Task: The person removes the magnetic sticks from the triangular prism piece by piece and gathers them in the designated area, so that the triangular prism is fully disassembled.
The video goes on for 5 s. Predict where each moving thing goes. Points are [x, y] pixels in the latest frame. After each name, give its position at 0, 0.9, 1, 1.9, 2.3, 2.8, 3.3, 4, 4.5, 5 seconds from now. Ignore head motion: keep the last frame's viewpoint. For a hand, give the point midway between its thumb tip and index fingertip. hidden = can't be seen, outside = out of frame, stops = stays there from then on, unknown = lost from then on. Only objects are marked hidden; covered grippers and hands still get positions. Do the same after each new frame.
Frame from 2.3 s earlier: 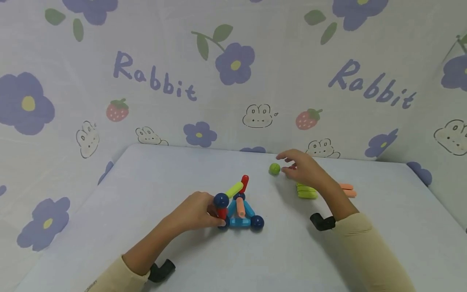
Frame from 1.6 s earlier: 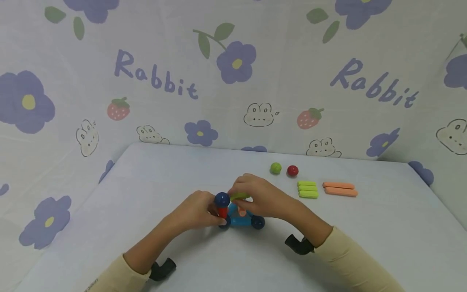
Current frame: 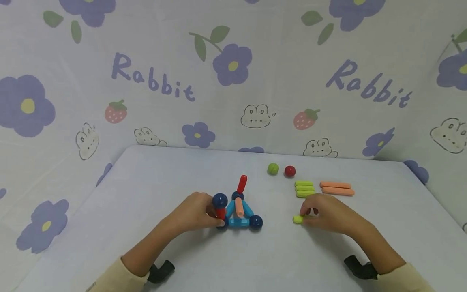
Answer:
lime green magnetic stick: [303, 220] [305, 200] stops
long orange magnetic stick: [239, 208] [239, 208] [239, 208] [247, 198] [254, 194] [263, 202] [284, 210] [298, 213] [337, 207] [336, 196]
right hand: [300, 213] [304, 195] [304, 194] [245, 197] [259, 192] [266, 198] [286, 204] [297, 208] [332, 204] [334, 193]

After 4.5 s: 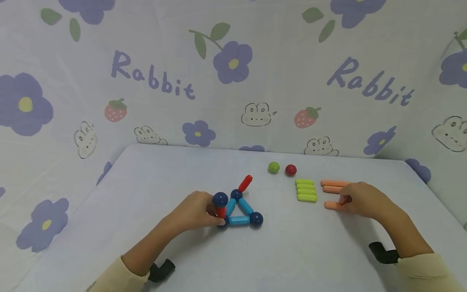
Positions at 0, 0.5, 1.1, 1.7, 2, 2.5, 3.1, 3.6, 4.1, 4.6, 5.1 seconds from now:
long orange magnetic stick: [338, 206] [337, 195] [338, 194] stops
red magnetic stick: [245, 183] [245, 183] [245, 183] [245, 186] [246, 187] [248, 189] [254, 198] [299, 210] [307, 204] stops
right hand: [333, 203] [335, 192] [303, 183] [246, 186] [247, 187] [249, 187] [256, 194] [296, 204] [305, 199] [297, 195] [232, 198]

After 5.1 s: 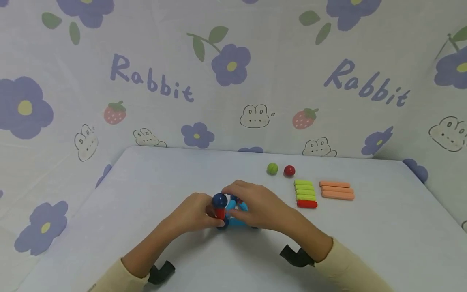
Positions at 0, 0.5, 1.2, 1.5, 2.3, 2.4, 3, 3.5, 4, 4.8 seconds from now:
navy blue magnetic ball: [220, 201] [228, 181] [303, 167] [298, 170] stops
red magnetic stick: [220, 214] [220, 214] [220, 214] [220, 214] [220, 214] [220, 214] [228, 218] [255, 248] [291, 238] [304, 215]
right hand: [231, 199] [232, 181] [298, 166] [294, 167] [290, 158] [275, 164] [229, 215] [260, 242] [293, 232] [304, 211]

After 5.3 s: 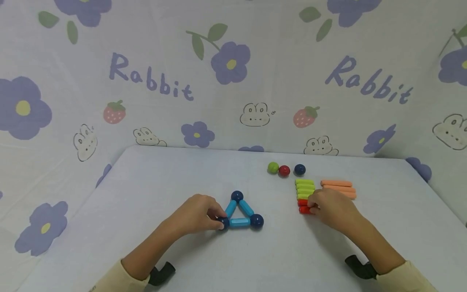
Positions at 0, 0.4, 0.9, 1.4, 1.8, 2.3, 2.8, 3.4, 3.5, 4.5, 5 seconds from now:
navy blue magnetic ball: [257, 221] [257, 221] [257, 220] [274, 222] [287, 205] [319, 168] [316, 168] [312, 170] stops
right hand: [306, 206] [293, 205] [254, 216] [271, 220] [284, 203] [314, 168] [310, 166] [307, 165] [308, 164] [250, 198] [247, 205]

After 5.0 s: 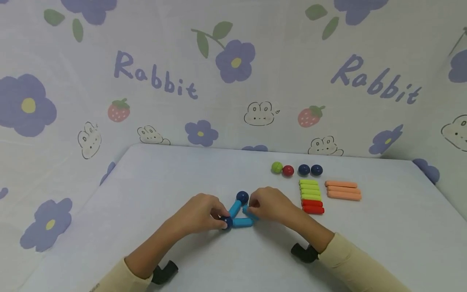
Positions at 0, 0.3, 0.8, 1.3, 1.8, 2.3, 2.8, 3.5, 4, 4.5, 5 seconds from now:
light blue magnetic stick: [251, 213] [253, 214] [272, 220] [310, 224] [311, 222] [312, 218] [311, 216] [313, 216] stops
navy blue magnetic ball: [242, 197] [242, 197] [242, 197] [242, 197] [243, 197] [253, 205] [259, 217] [265, 228] [277, 237] [285, 215] [312, 184]
light blue magnetic stick: [235, 208] [235, 208] [235, 208] [235, 208] [235, 209] [240, 213] [243, 220] [248, 229] [251, 236] stops
light blue magnetic stick: [242, 222] [242, 222] [242, 222] [242, 222] [243, 222] [242, 230] [238, 235] [238, 247] stops
navy blue magnetic ball: [227, 222] [227, 222] [227, 222] [227, 222] [227, 222] [226, 222] [227, 222] [230, 229] [234, 232] stops
left hand: [232, 215] [232, 215] [232, 215] [232, 215] [232, 215] [230, 214] [230, 215] [235, 222] [239, 225] stops
right hand: [250, 205] [254, 207] [273, 213] [310, 217] [307, 215] [309, 212] [308, 210] [274, 218] [268, 232] [280, 213] [306, 183]

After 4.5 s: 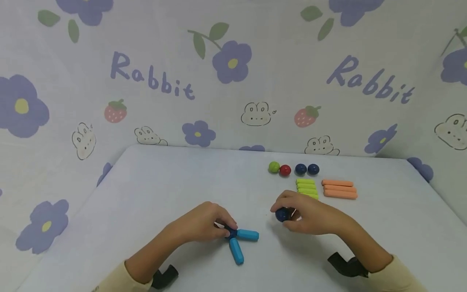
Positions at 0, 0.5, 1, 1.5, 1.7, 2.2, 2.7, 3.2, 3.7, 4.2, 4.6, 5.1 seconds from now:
navy blue magnetic ball: [282, 214] [309, 184] [329, 166] [325, 170] stops
light blue magnetic stick: [248, 235] [248, 235] [248, 235] [248, 235] [248, 235] [248, 235] [247, 234] [245, 233] [268, 235] [307, 225] [310, 222] hidden
light blue magnetic stick: [236, 251] [236, 251] [236, 251] [236, 251] [236, 251] [236, 251] [238, 250] [238, 250] [238, 250] [239, 250] [243, 247] [248, 239]
right hand: [277, 212] [303, 183] [320, 165] [318, 167] [318, 168] [323, 164] [264, 214] [249, 224] [271, 227] [308, 218] [312, 216] [285, 227]

